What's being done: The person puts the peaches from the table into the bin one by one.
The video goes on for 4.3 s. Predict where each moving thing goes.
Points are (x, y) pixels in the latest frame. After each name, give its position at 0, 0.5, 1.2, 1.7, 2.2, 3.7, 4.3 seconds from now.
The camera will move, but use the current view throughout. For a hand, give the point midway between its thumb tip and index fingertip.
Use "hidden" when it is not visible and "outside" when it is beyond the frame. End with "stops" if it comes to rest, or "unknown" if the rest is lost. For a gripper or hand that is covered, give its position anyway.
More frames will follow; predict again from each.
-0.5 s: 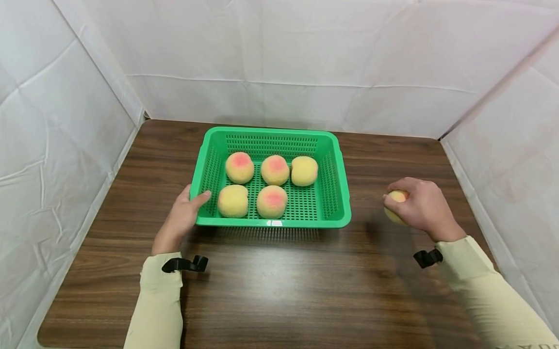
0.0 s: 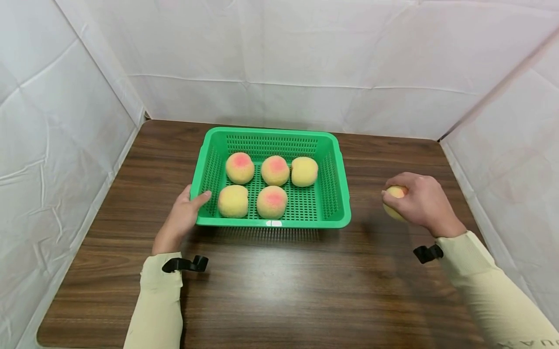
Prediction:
yellow peach: (397, 203) (389, 196) (363, 186) (341, 181) (323, 178) (306, 194) (311, 200)
right hand: (384, 191) (376, 186) (351, 179) (330, 174) (311, 174) (291, 198) (293, 203)

